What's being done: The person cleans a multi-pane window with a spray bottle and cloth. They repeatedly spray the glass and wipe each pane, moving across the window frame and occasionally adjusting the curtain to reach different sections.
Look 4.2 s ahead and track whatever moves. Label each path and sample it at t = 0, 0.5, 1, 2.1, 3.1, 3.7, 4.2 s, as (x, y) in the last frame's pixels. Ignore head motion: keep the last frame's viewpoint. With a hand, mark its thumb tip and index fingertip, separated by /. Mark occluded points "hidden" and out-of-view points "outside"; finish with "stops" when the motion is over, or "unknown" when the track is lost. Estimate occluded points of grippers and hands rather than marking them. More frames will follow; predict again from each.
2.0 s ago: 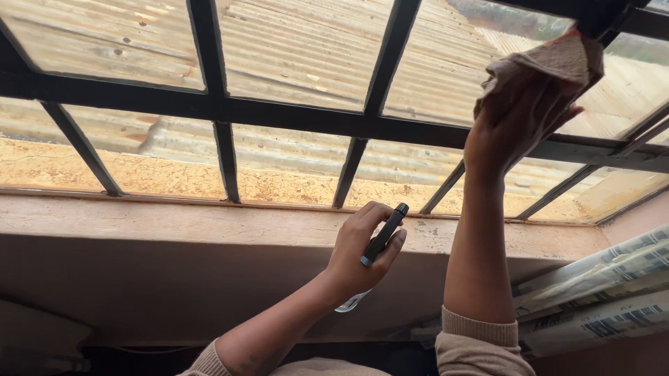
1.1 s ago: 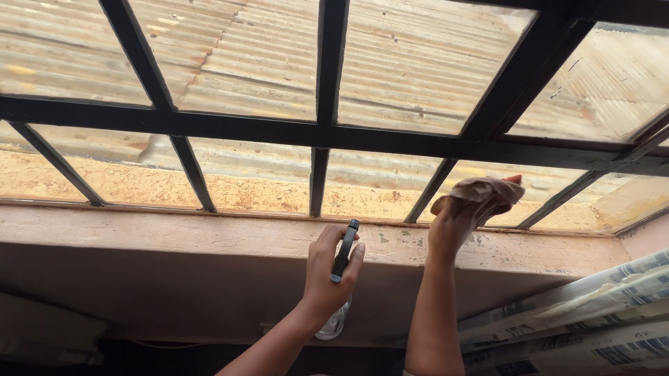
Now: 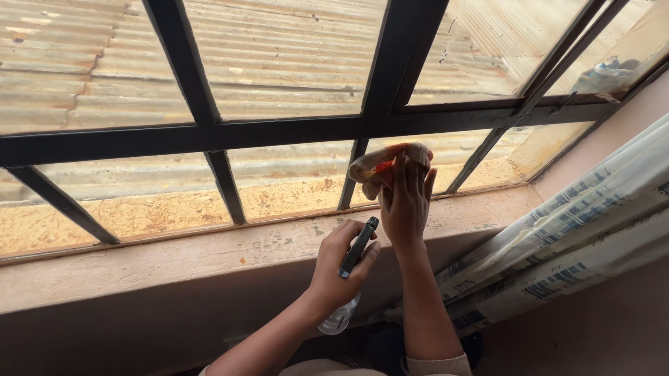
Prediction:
clear spray bottle with black trigger: (347, 280) (396, 267) (409, 267) (372, 274) (376, 282) (443, 266) (471, 257)
orange and beige cloth: (389, 167) (458, 153) (451, 150) (476, 153) (430, 212) (462, 223) (473, 220)
left hand: (375, 245)/(370, 239) (415, 230)/(409, 225) (424, 229)/(418, 225) (383, 234)/(377, 231) (389, 242)/(381, 239) (446, 238)/(440, 225) (476, 231)/(469, 217)
right hand: (389, 186)/(410, 160) (442, 163)/(451, 144) (438, 162)/(443, 140) (458, 151)/(480, 137) (462, 194)/(426, 180) (463, 230)/(449, 204) (474, 234)/(463, 206)

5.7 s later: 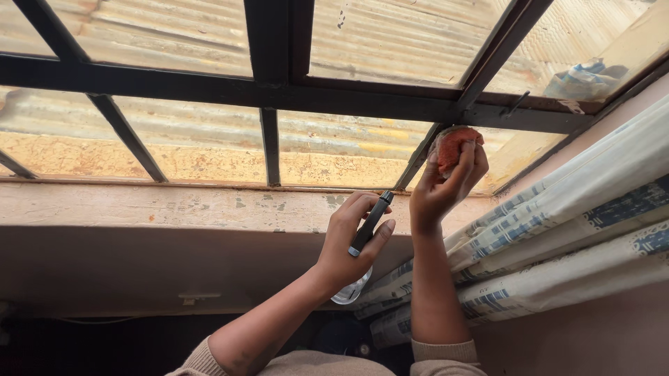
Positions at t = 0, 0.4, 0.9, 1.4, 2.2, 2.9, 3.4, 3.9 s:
clear spray bottle with black trigger: (359, 255) (368, 251) (389, 247) (400, 227) (400, 190) (431, 165) (447, 136) (456, 129)
orange and beige cloth: (456, 148) (463, 149) (483, 177) (514, 167) (621, 18) (638, 41) outside outside
left hand: (390, 222)/(386, 211) (406, 219)/(402, 208) (442, 221)/(436, 203) (465, 200)/(460, 184) (472, 159)/(463, 148) (510, 126)/(500, 111) (554, 76)/(537, 66) (558, 66)/(540, 55)
right hand: (455, 154)/(489, 144) (463, 160)/(496, 145) (488, 170)/(505, 173) (518, 159)/(535, 164) (592, 40)/outside (646, 31)/outside outside outside

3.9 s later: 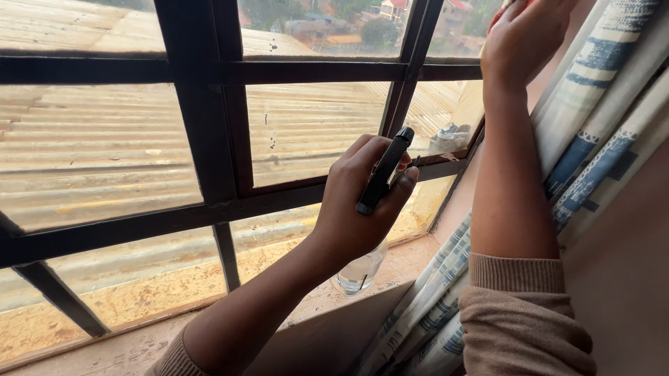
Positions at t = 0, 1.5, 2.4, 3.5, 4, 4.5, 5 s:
clear spray bottle with black trigger: (368, 223) (348, 257) (338, 258) (273, 263) (255, 268) (230, 291) (199, 291)
orange and beige cloth: (502, 13) (430, 60) (428, 59) hidden hidden hidden (293, 126)
left hand: (413, 174)/(402, 167) (388, 204)/(380, 195) (377, 206)/(368, 195) (308, 207)/(303, 199) (283, 211)/(279, 203) (257, 234)/(255, 224) (217, 248)/(207, 233)
right hand: outside (441, 63)/(417, 54) (414, 50)/(411, 37) unknown

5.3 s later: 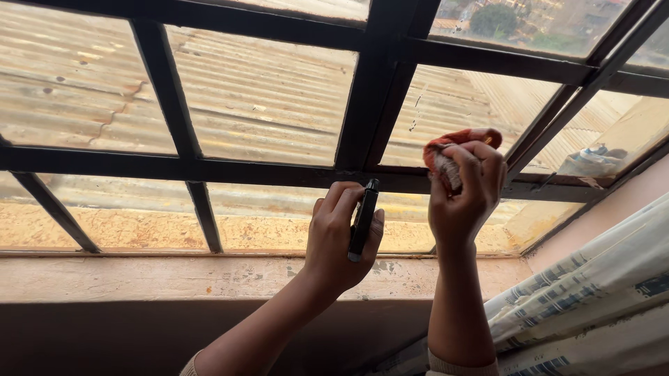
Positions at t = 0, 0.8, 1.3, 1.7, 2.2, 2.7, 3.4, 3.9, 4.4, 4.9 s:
clear spray bottle with black trigger: (352, 244) (342, 250) (301, 337) (272, 347) (144, 359) outside outside outside outside outside
orange and beige cloth: (458, 155) (366, 215) (340, 222) (403, 224) (216, 222) (198, 210) (76, 228) outside outside outside
left hand: (379, 215)/(370, 198) (369, 216)/(359, 198) (327, 277)/(321, 270) (295, 297)/(289, 289) (190, 299)/(190, 290) (69, 293)/(73, 281) outside outside outside outside
right hand: (438, 163)/(448, 150) (358, 235)/(358, 223) (339, 244)/(345, 220) (392, 231)/(410, 216) (222, 253)/(225, 215) (187, 231)/(184, 212) (85, 257)/(48, 232) outside outside outside

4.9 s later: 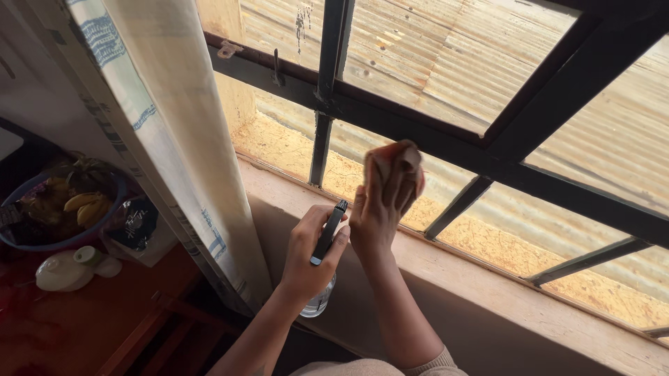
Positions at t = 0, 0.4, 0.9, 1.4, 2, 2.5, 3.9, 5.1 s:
clear spray bottle with black trigger: (320, 265) (279, 251) (161, 195) (166, 199) (172, 205) (239, 201) (458, 218) (458, 218)
orange and beige cloth: (394, 171) (394, 161) (254, 130) (218, 121) (240, 129) (367, 189) (469, 281) outside
cream curtain with blue pattern: (172, 141) (172, 141) (120, 92) (164, 100) (163, 96) (164, 117) (164, 117) (141, 52)
left hand: (347, 228)/(345, 219) (292, 208)/(290, 200) (145, 139)/(148, 141) (138, 142)/(144, 138) (146, 150)/(153, 149) (210, 142)/(227, 139) (425, 204)/(397, 158) outside
right hand: (375, 188)/(386, 164) (361, 172)/(375, 155) (257, 154)/(232, 135) (220, 146)/(198, 131) (231, 142)/(218, 133) (360, 201)/(350, 194) (460, 294)/(478, 278) outside

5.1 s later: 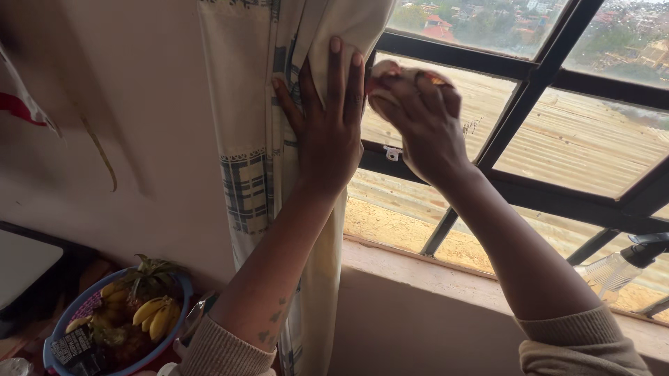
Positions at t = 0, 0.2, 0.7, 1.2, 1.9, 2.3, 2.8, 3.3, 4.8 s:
orange and beige cloth: (406, 84) (434, 94) (414, 116) outside outside (521, 11) outside outside outside
cream curtain with blue pattern: (287, 157) (292, 155) (273, 147) (255, 121) (263, 122) (262, 125) (253, 129) (256, 129) (254, 136)
left hand: (351, 106)/(354, 59) (357, 102)/(345, 63) (307, 78)/(320, 26) (359, 45)/outside (360, 50)/outside (360, 53)/outside (355, 50)/outside (353, 49)/outside (342, 45)/outside
right hand: (403, 118)/(381, 107) (406, 112)/(393, 111) (413, 110)/(394, 123) (445, 16)/outside (422, 0)/outside (526, 16)/(541, 15) (528, 4)/outside outside outside

